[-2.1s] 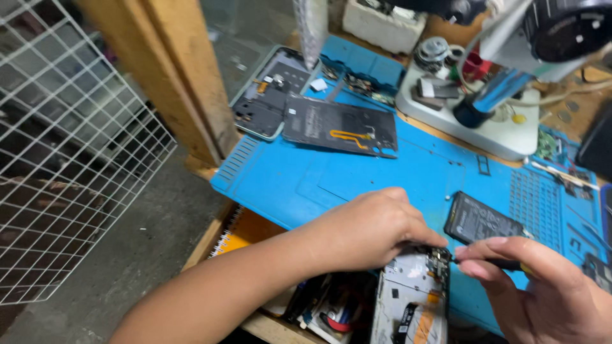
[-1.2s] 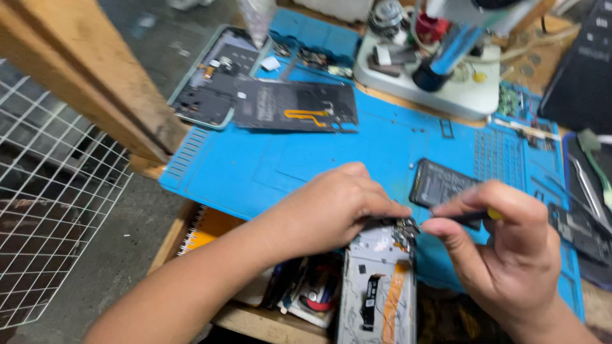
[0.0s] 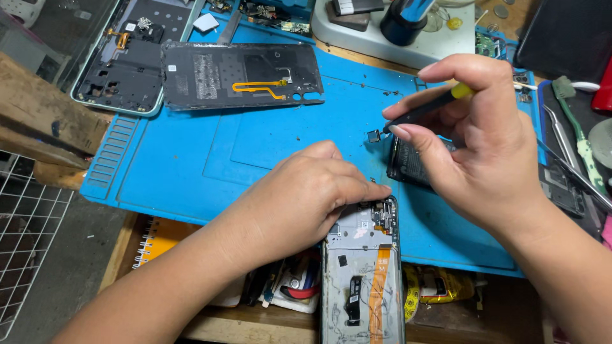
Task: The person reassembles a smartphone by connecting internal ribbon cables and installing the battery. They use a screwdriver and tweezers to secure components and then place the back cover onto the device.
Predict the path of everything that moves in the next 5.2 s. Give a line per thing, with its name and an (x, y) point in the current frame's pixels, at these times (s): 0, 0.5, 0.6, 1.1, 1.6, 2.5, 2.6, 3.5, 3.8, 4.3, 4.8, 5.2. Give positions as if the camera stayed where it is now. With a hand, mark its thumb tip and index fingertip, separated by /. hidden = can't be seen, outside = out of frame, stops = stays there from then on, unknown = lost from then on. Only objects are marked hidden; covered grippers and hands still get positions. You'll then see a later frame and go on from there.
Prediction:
black precision screwdriver with yellow cap: (425, 111) (486, 160) (464, 173) (447, 171) (448, 171) (464, 195) (459, 207) (432, 214) (423, 218) (442, 204) (428, 214) (423, 215)
right hand: (401, 124)/(434, 73) (470, 165)/(518, 105) (454, 175)/(491, 126) (440, 173)/(464, 128) (438, 175)/(465, 131) (438, 206)/(452, 174) (427, 213)/(453, 181) (407, 226)/(443, 191) (413, 237)/(438, 208) (416, 239)/(448, 189) (413, 239)/(451, 211) (412, 234)/(432, 209)

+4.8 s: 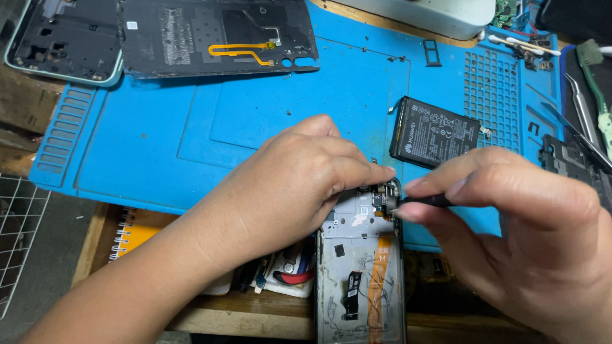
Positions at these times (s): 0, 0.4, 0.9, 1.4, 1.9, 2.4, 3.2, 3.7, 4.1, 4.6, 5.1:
black precision screwdriver with yellow cap: (435, 201) (429, 202) (450, 185) (444, 204) (480, 59) (483, 59) (478, 178) (476, 181) (480, 184) (470, 174) (474, 178)
right hand: (416, 228)/(463, 199) (416, 224)/(441, 196) (417, 207)/(462, 178) (416, 227)/(469, 186) (438, 82)/(521, 22) (451, 87)/(525, 27) (460, 192)/(523, 148) (458, 196)/(521, 153) (459, 196)/(515, 156) (454, 190)/(511, 141) (456, 191)/(514, 145)

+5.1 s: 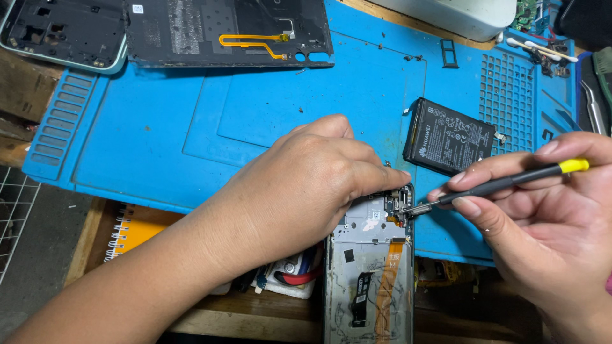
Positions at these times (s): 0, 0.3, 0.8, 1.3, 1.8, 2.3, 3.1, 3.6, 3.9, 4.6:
black precision screwdriver with yellow cap: (493, 186) (494, 179) (501, 177) (501, 168) (484, 170) (512, 207) (507, 219) (546, 211) (547, 220) (513, 224)
left hand: (361, 190)/(406, 182) (358, 194)/(427, 177) (371, 193)/(383, 195) (365, 198)/(377, 201) (390, 209)/(381, 195) (387, 222)/(377, 200) (388, 224)/(379, 202) (390, 264)/(374, 205) (393, 236)/(392, 193) (394, 211)/(382, 197)
right hand: (474, 199)/(540, 154) (482, 191)/(544, 151) (496, 185)/(546, 150) (489, 179)/(558, 141) (463, 185)/(535, 144) (473, 205)/(494, 190) (456, 215)/(541, 187) (521, 203)/(539, 193) (517, 217)/(533, 199) (465, 227)/(478, 206)

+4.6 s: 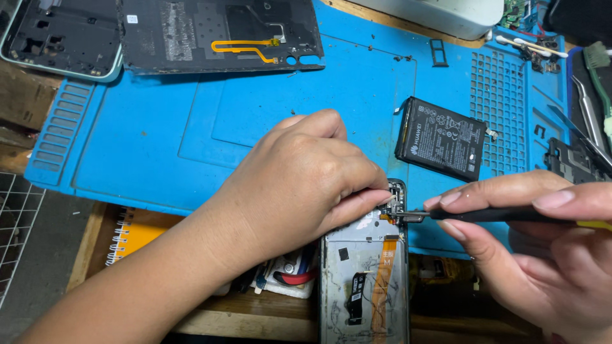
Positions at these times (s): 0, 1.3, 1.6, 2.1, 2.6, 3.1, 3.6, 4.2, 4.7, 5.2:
black precision screwdriver with yellow cap: (503, 215) (447, 210) (459, 202) (471, 198) (463, 220) (452, 214) (455, 206) (461, 204) (465, 203) (508, 188)
left hand: (386, 205)/(374, 192) (385, 206)/(375, 195) (385, 207)/(375, 194) (384, 206)/(376, 192) (384, 207)/(377, 194) (358, 215)/(374, 198) (374, 209)/(369, 194) (378, 203)/(358, 198) (374, 204)/(363, 194) (377, 203)/(362, 194)
right hand: (457, 220)/(469, 198) (420, 229)/(457, 221) (419, 223)/(465, 201) (438, 233)/(508, 170) (422, 238)/(482, 218) (436, 246)/(499, 207) (425, 233)/(492, 198) (431, 230)/(468, 207) (417, 229)/(479, 198) (471, 195)/(497, 173)

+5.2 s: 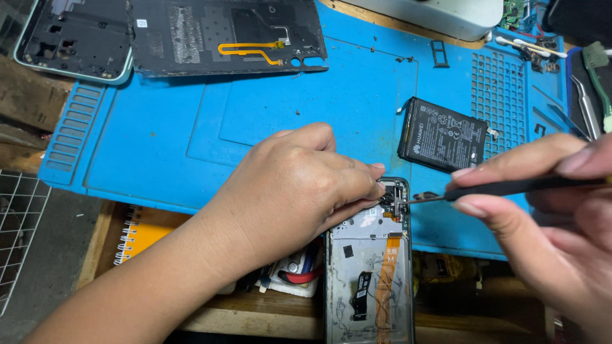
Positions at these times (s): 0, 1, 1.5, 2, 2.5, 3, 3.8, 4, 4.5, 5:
black precision screwdriver with yellow cap: (509, 187) (448, 99) (521, 190) (506, 189) (504, 192) (509, 196) (504, 190) (504, 189) (509, 193) (514, 193)
left hand: (379, 203)/(364, 194) (377, 212)/(372, 199) (380, 207)/(372, 194) (382, 206)/(370, 193) (382, 205)/(370, 194) (382, 208)/(371, 197) (377, 209)/(371, 197) (364, 204)/(403, 191) (373, 212)/(401, 208) (366, 209)/(403, 203)
right hand: (472, 195)/(497, 172) (422, 114)/(492, 64) (497, 198)/(572, 171) (482, 196)/(559, 172) (482, 200)/(550, 176) (482, 202)/(553, 180) (477, 201)/(552, 170) (478, 199)/(552, 166) (479, 204)/(550, 171) (484, 200)/(558, 172)

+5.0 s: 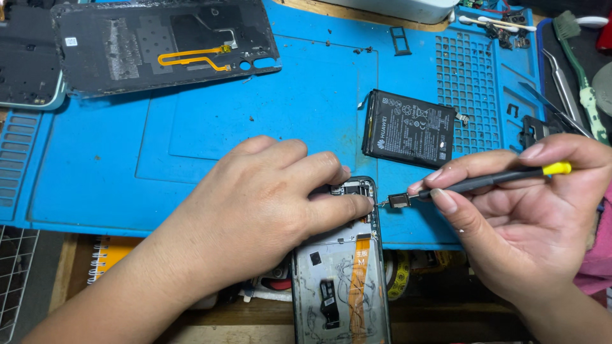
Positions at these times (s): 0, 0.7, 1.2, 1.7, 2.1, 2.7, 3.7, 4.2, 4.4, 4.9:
black precision screwdriver with yellow cap: (475, 183) (473, 182) (429, 206) (421, 198) (411, 206) (396, 203) (443, 212) (434, 204) (431, 201) (443, 186)
left hand: (324, 214)/(362, 205) (326, 213)/(365, 204) (323, 212)/(357, 199) (323, 213)/(354, 198) stops
right hand: (448, 192)/(515, 159) (439, 192)/(507, 149) (410, 225)/(451, 187) (404, 216)/(462, 165) (401, 213)/(439, 176) (406, 215)/(413, 178) (447, 221)/(444, 169) (440, 221)/(428, 197) (407, 220)/(431, 188) (401, 232)/(465, 157)

